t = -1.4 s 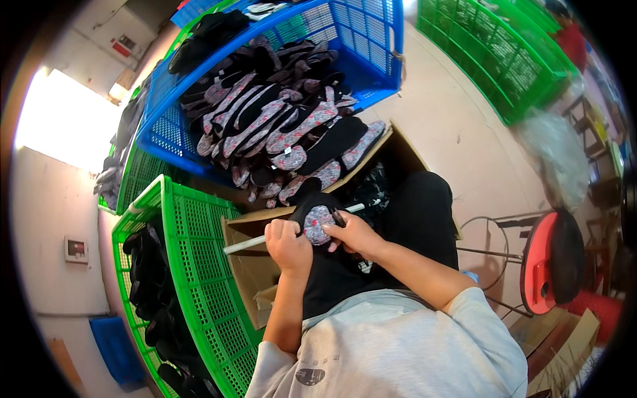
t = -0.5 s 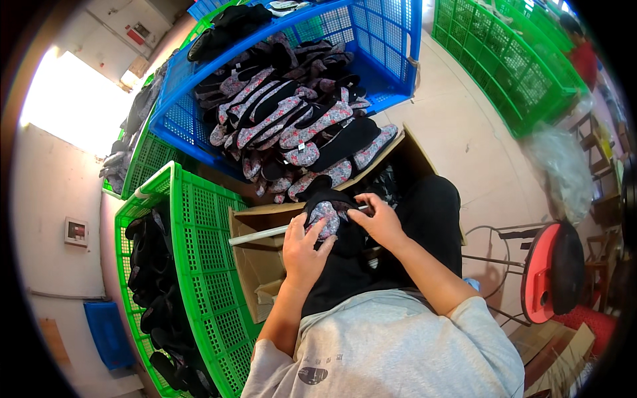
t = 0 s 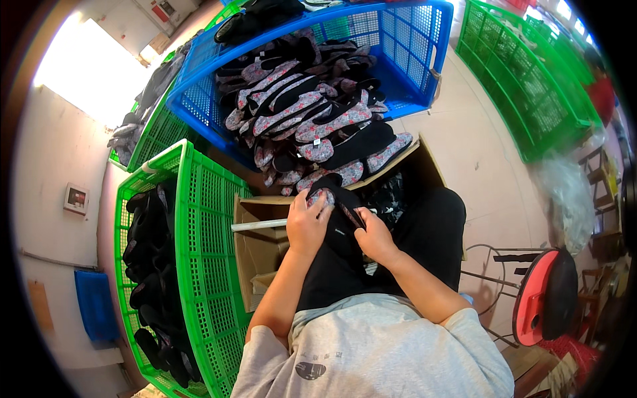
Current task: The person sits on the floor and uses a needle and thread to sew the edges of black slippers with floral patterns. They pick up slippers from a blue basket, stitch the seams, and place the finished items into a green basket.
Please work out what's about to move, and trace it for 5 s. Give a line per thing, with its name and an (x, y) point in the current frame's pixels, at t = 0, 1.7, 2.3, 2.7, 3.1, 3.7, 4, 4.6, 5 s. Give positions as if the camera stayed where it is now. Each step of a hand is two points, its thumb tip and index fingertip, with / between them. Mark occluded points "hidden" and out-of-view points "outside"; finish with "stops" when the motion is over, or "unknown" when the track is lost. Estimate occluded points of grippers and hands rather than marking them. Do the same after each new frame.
black slipper with floral lining: (333, 207) (326, 222) (321, 240) (337, 251) (343, 253) (321, 249) (345, 245) (337, 243) (327, 236)
small thread snips: (355, 218) (374, 229) (369, 238) (361, 235) (365, 246) (391, 231) (405, 222) (400, 216) (399, 222)
left hand: (329, 207)/(324, 197) (281, 200)/(287, 190) (285, 213)/(289, 189) (319, 223)/(324, 201) (335, 223)/(332, 205) (280, 210)/(281, 203) (281, 213)/(286, 217) (270, 212)/(283, 216) (256, 219)/(269, 219)
right hand: (358, 228)/(355, 212) (362, 237)/(356, 230) (358, 248)/(353, 242) (347, 244)/(353, 240) (353, 251)/(368, 250) (361, 264)/(353, 254) (386, 226)/(383, 223) (384, 213)/(381, 211) (391, 219)/(383, 222)

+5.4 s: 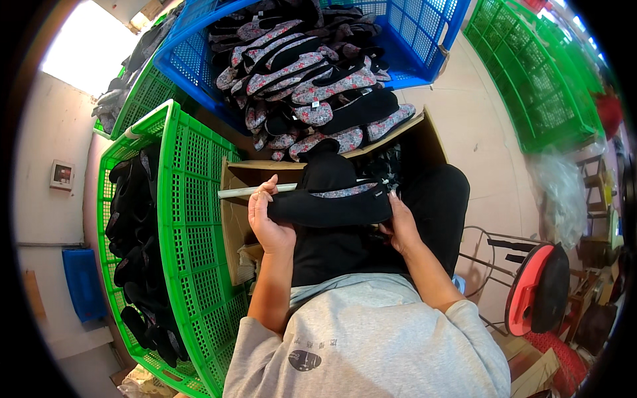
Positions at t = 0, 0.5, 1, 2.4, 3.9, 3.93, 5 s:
black slipper with floral lining: (328, 206) (336, 220) (324, 214) hidden hidden hidden hidden
black slipper with floral lining: (333, 87) (333, 87) (333, 87) (333, 87) (333, 163) (330, 174) (332, 252)
small thread snips: (394, 190) (395, 197) (396, 204) (387, 203) (407, 201) (408, 201) (392, 218)
left hand: (260, 194)/(268, 196) (288, 221)/(294, 216) (281, 215)/(288, 211) (315, 153)/(309, 140) (323, 200)/(327, 182) (323, 210)/(326, 193) (358, 223)/(363, 213)
right hand: (393, 192)/(383, 202) (390, 191)/(380, 205) (394, 195)/(385, 203) (376, 210)/(371, 207) (396, 200)/(389, 195) (397, 201)/(389, 195) (376, 221)/(374, 211)

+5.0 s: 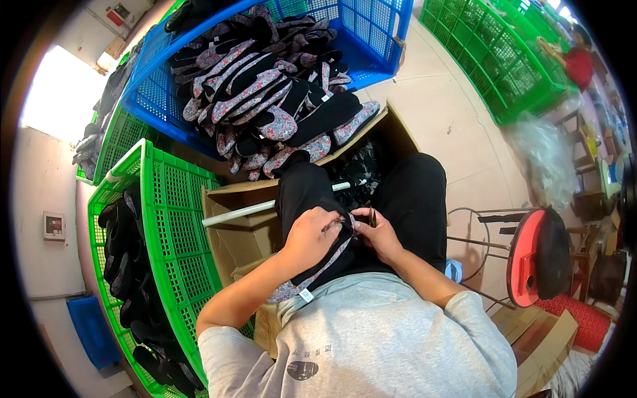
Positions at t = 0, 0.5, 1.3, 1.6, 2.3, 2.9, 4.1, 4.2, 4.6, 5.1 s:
small thread snips: (371, 217) (367, 220) (379, 209) (374, 207) (375, 208) (381, 199) (342, 227) stops
left hand: (336, 228)/(339, 217) (340, 221)/(344, 206) (345, 225)/(345, 218) (341, 213)/(340, 213) (343, 190)/(345, 177) (337, 244)/(334, 233) (329, 236)/(329, 232) (330, 237)/(329, 233) (328, 239)/(327, 238) (330, 240)/(328, 239)
right hand: (355, 223)/(352, 213) (350, 228)/(350, 223) (367, 210)/(365, 215) (365, 208)/(360, 211) (352, 215)/(355, 203) (364, 208)/(361, 198) (353, 227)/(354, 235) stops

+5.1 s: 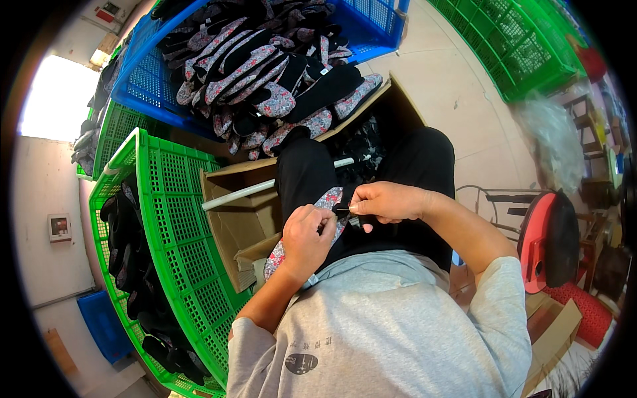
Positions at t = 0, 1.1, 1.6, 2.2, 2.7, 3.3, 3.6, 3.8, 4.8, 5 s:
black slipper with floral lining: (307, 239) (318, 241) (325, 239) (319, 236) (315, 233) (318, 240) (312, 239) stops
small thread snips: (343, 209) (368, 211) (359, 206) (339, 209) (369, 184) (359, 160) (379, 150) (380, 189) (351, 193) (351, 192)
left hand: (331, 220)/(330, 219) (331, 189)/(345, 176) (334, 206)/(342, 198) (325, 205)/(331, 195) (330, 204)/(320, 195) (337, 200)/(332, 199) (343, 188)/(332, 193) (348, 185)/(337, 190) (356, 182)/(350, 187) (354, 181)/(350, 186)
right hand: (354, 209)/(356, 215) (374, 215)/(365, 209) (365, 215)/(358, 204) (344, 220)/(343, 207) (357, 190)/(358, 181) (342, 175)/(347, 154) (375, 161)/(368, 155) (388, 180)/(375, 178) (358, 193)/(362, 201) (358, 192)/(361, 202)

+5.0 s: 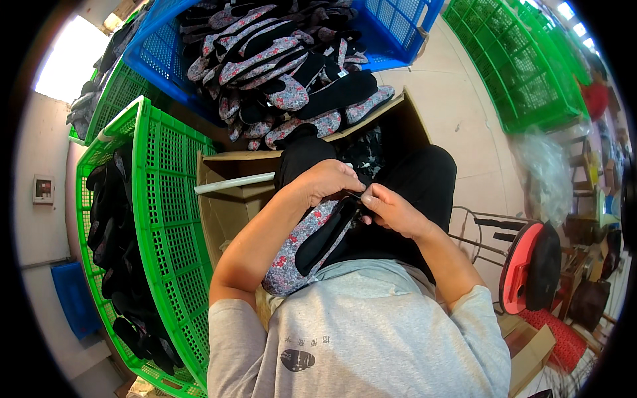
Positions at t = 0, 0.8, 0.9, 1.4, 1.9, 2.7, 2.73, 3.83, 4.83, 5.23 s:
black slipper with floral lining: (312, 243) (311, 243) (311, 242) (310, 238) (325, 234) (335, 212) (337, 211) (336, 237) (317, 225) (318, 217)
small thread snips: (357, 197) (359, 196) (365, 196) (379, 197) (365, 204) (359, 157) (362, 157) (355, 189) (352, 200) (362, 202)
left hand: (361, 187)/(356, 190) (362, 184)/(358, 187) (359, 177)/(358, 181) (339, 189)/(342, 175) (337, 208)/(338, 195) (329, 185)/(330, 161) (331, 184)/(333, 156) (326, 219)/(340, 218) (310, 189)/(305, 171) (311, 185)/(305, 163)
right hand: (364, 198)/(366, 208) (366, 196)/(366, 204) (370, 197)/(367, 205) (371, 204)/(366, 201) (361, 209)/(359, 200) (357, 171)/(359, 148) (358, 170)/(359, 148) (347, 214)/(341, 211) (339, 209)/(341, 208) (340, 216)/(353, 213)

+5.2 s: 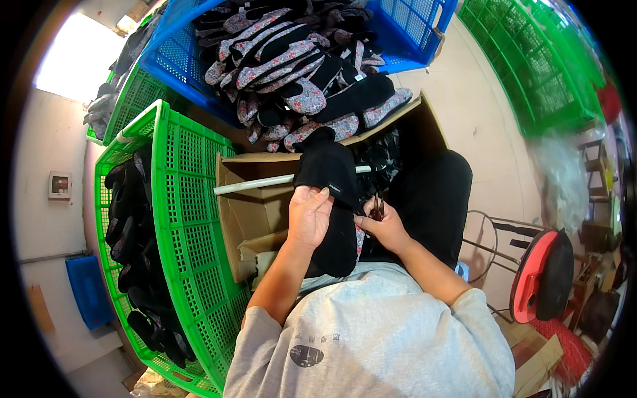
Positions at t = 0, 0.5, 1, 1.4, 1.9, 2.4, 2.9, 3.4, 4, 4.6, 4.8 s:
black slipper with floral lining: (333, 221) (329, 214) (326, 209) (328, 210) (329, 209) (327, 208) (325, 205) (327, 205) (327, 209) (327, 217) (327, 219)
small thread snips: (377, 207) (363, 200) (375, 196) (372, 227) (370, 231) (369, 230) (373, 231) (376, 230) (372, 203) (363, 221) (367, 225)
left hand: (327, 190)/(322, 168) (341, 233)/(344, 223) (357, 219)/(356, 215) (359, 217)/(359, 215) (359, 217)/(360, 214) (358, 216)/(360, 214) (372, 212)/(377, 205) (380, 202)/(386, 191) (301, 203)/(295, 195) (305, 202)/(301, 199) (304, 203)/(298, 201)
right hand: (356, 220)/(369, 218) (348, 207)/(359, 206) (359, 205)/(357, 202) (378, 230)/(374, 222) (367, 240)/(366, 229) (367, 238)/(365, 229) (369, 237)/(365, 230) (371, 238)/(368, 229) (358, 211)/(354, 203) (347, 242)/(352, 224) (351, 244)/(359, 230)

